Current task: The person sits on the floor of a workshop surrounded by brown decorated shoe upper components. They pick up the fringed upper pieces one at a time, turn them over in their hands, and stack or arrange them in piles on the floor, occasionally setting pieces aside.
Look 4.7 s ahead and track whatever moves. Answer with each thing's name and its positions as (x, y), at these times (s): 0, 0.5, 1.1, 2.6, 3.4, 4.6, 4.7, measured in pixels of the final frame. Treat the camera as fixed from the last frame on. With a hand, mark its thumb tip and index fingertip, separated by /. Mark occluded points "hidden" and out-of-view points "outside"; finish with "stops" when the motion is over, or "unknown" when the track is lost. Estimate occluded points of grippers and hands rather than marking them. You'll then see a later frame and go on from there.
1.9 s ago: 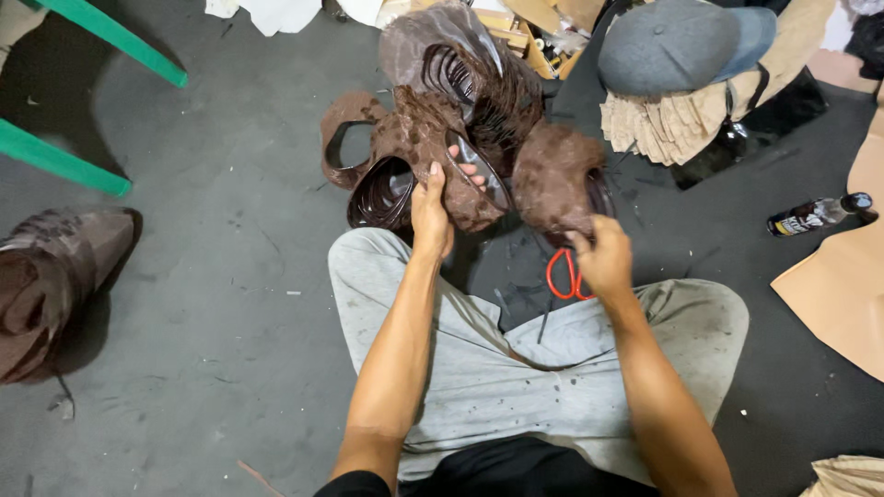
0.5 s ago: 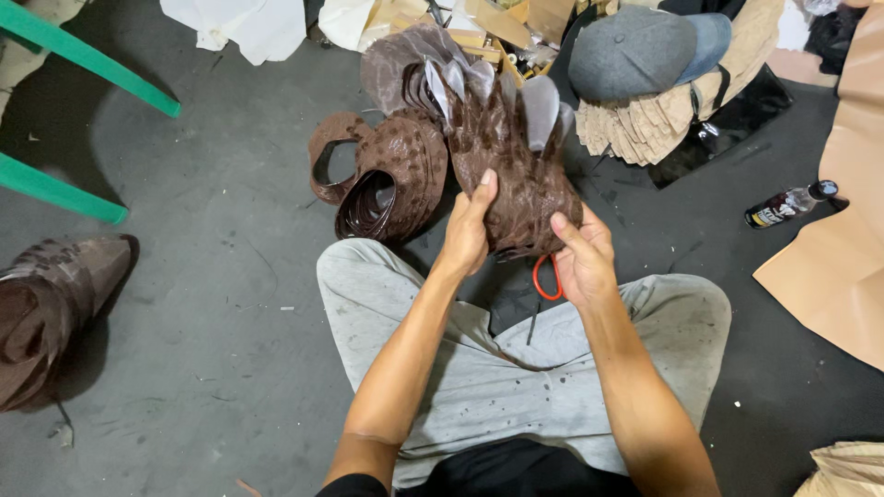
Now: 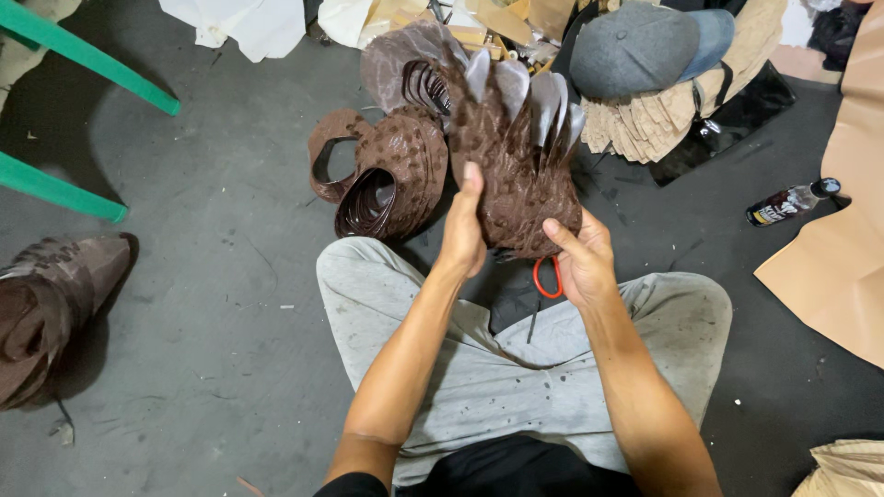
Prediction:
stack of brown shoe uppers: (515, 168) (516, 172) (522, 169) (548, 195) stops
stack of brown shoe uppers: (395, 177) (395, 177) (395, 177) (476, 185) (487, 189) (458, 192) (458, 189)
left hand: (471, 169)/(507, 164) (480, 175)/(500, 167) (483, 177)/(506, 189) (483, 206)/(483, 191) (400, 231)/(442, 206) (468, 227)/(468, 189) (471, 228)/(467, 185)
right hand: (548, 226)/(546, 201) (535, 234)/(538, 207) (551, 226)/(539, 211) (484, 238)/(527, 175) (545, 204)/(521, 189) (551, 218)/(548, 203) (551, 217)/(548, 203)

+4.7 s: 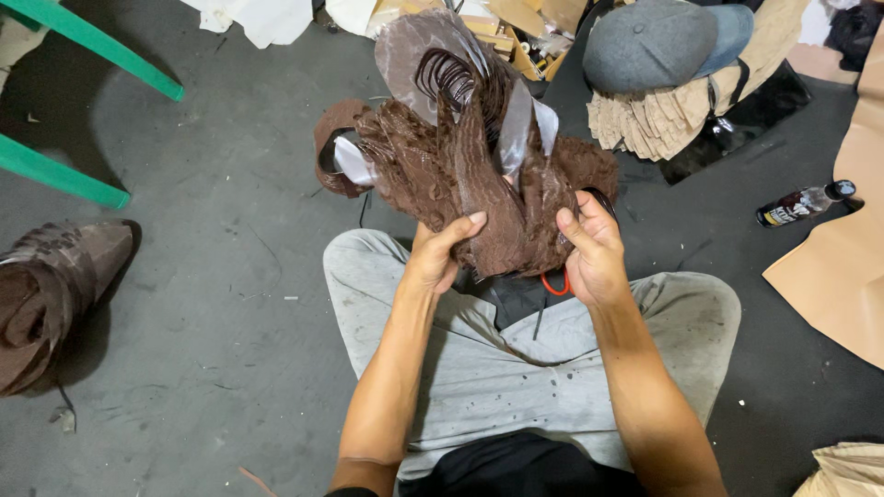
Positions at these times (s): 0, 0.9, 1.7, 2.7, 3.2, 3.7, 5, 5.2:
stack of brown shoe uppers: (590, 171) (590, 171) (590, 171) (590, 171) (590, 171) (590, 171) (590, 171) (553, 179)
stack of brown shoe uppers: (470, 184) (399, 164) (461, 176) (377, 179) (338, 170) (455, 203) (397, 140) (397, 140)
single brown shoe upper: hidden hidden hidden (488, 168) (462, 241) (661, 130) hidden hidden
left hand: (479, 223)/(476, 179) (406, 186)/(419, 157) (473, 210)/(463, 185) (384, 194)/(364, 173) (381, 194)/(351, 168) (444, 241)/(446, 227) (367, 171)/(329, 159) (387, 181)/(373, 161)
right hand: (560, 214)/(557, 199) (564, 224)/(583, 215) (528, 214)/(526, 203) (530, 183)/(529, 168) (460, 222)/(460, 185) (653, 194)/(663, 194) (564, 263)/(581, 229) (543, 253)/(563, 208)

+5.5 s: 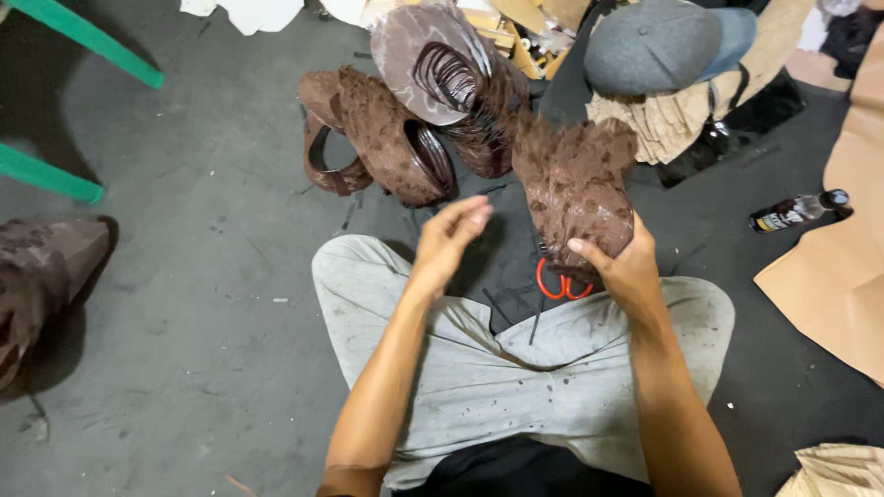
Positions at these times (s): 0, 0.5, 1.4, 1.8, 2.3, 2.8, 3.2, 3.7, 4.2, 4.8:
stack of brown shoe uppers: (576, 191) (553, 202) (564, 195) (522, 173) (604, 164) (631, 174) (618, 172) (565, 146) (541, 166) (547, 161)
left hand: (480, 218)/(480, 198) (549, 244)/(549, 211) (553, 252)/(537, 196) (570, 265)/(551, 221) (568, 305)/(564, 257) (501, 262)/(500, 226) (511, 259)/(512, 224) (490, 231)/(507, 203) (485, 225)/(482, 189) (489, 222)/(482, 184)
right hand: (574, 245)/(598, 205) (605, 233)/(588, 208) (582, 241)/(577, 222) (588, 205)/(546, 197) (584, 216)/(567, 193) (592, 220)/(584, 195) (601, 209)/(573, 198) (659, 145)/(635, 134) (618, 67)/(632, 43) (658, 70)/(663, 51)

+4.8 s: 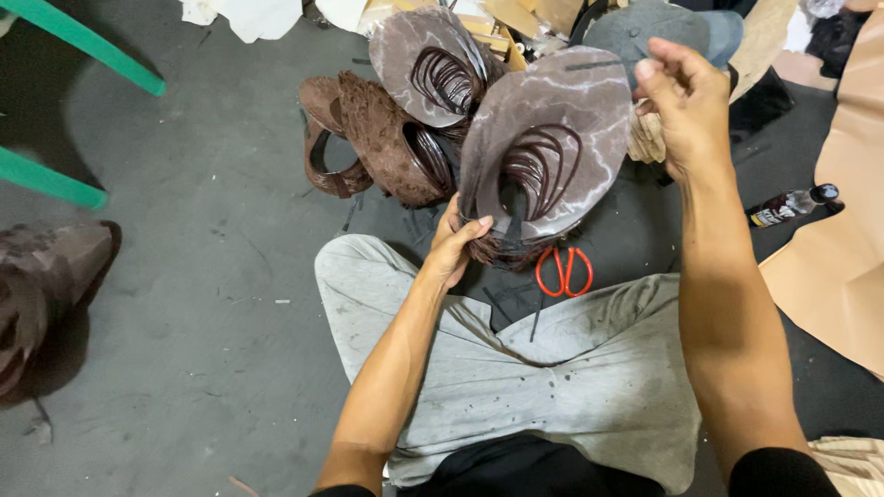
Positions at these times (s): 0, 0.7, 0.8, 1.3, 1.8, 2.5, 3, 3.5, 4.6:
stack of brown shoe uppers: (543, 155) (533, 138) (528, 137) (503, 148) (517, 137) (520, 136) (507, 162) (543, 158) (534, 165)
single brown shoe upper: hidden hidden (539, 133) (587, 133) (817, 148) (673, 214) stops
single brown shoe upper: hidden hidden hidden hidden hidden hidden (566, 140) (563, 152) (803, 158)
left hand: (487, 221)/(480, 184) (484, 222)/(471, 178) (481, 225)/(466, 180) (482, 219)/(474, 190) (467, 224)/(481, 196) (484, 225)/(463, 175) (490, 225)/(467, 176) (489, 226)/(473, 181) (483, 229)/(468, 185)
right hand: (649, 70)/(654, 52) (520, 200)/(528, 176) (483, 218)/(501, 188) (575, 165)/(566, 167) (813, 178)/(808, 159) (528, 199)/(532, 180) (586, 160)/(577, 165) (498, 219)/(501, 203) outside

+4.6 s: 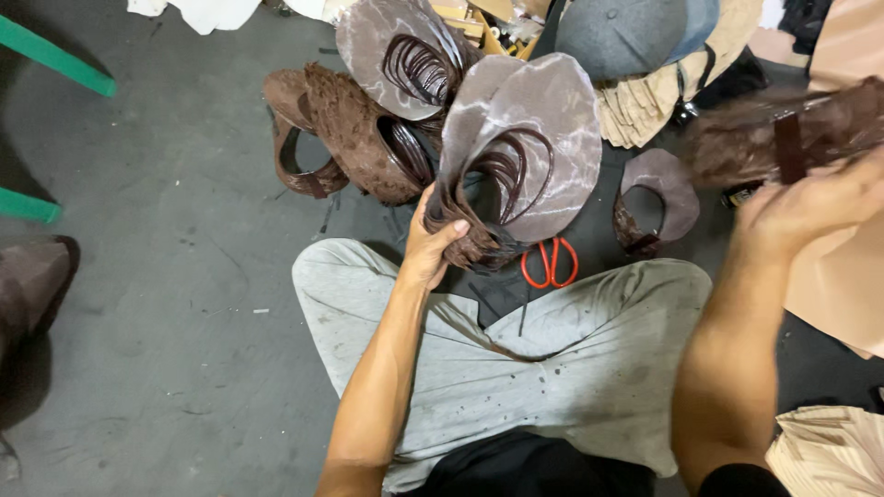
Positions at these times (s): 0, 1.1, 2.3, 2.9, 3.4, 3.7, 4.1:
stack of brown shoe uppers: (515, 156) (506, 150) (501, 155) (496, 149) (510, 145) (497, 160) (496, 161)
single brown shoe upper: (780, 138) (652, 193) (651, 205) (651, 205) (651, 205) (651, 205) hidden
single brown shoe upper: hidden hidden (817, 138) (564, 147) (516, 145) (795, 131) (656, 165)
left hand: (467, 225)/(449, 179) (443, 222)/(446, 202) (447, 233)/(470, 189) (457, 233)/(460, 195) (462, 232)/(454, 178) stops
right hand: outside/(866, 107) (631, 192)/(642, 179) (863, 195)/(871, 171) (512, 237)/(499, 219) (520, 197)/(524, 205) (852, 142)/(847, 128) (636, 206)/(642, 210)

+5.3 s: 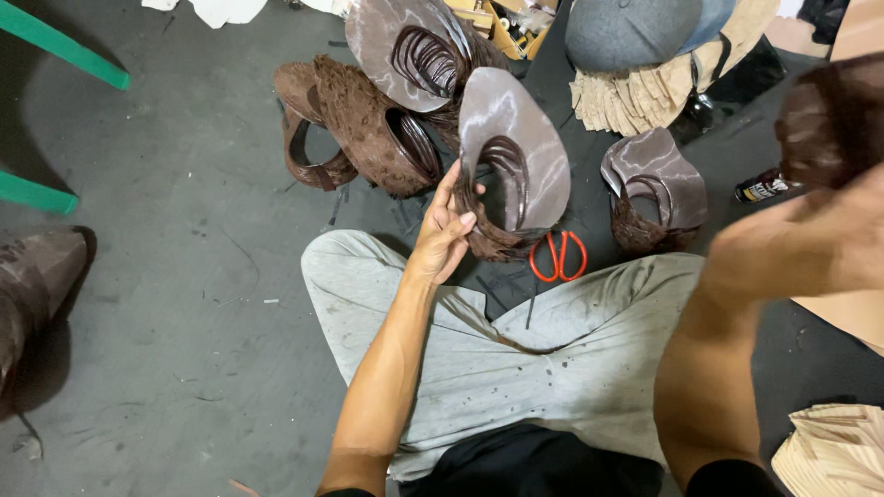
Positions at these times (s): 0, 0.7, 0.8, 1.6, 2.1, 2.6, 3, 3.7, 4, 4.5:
stack of brown shoe uppers: (512, 163) (509, 172) (509, 171) (509, 178) (472, 179) (488, 172) (499, 170) (479, 194) (460, 209) (477, 194)
single brown shoe upper: hidden hidden hidden (530, 158) (636, 153) (673, 162) (662, 185) stops
single brown shoe upper: hidden hidden hidden hidden hidden hidden hidden (496, 187) (492, 181) (585, 164)
left hand: (471, 220)/(460, 164) (470, 216)/(459, 163) (474, 220)/(461, 164) (486, 237)/(482, 170) (456, 210)/(444, 170) (440, 211)/(442, 170) (438, 215)/(452, 173) (457, 207)/(463, 170) (451, 192)/(446, 164) (442, 197)/(434, 161)

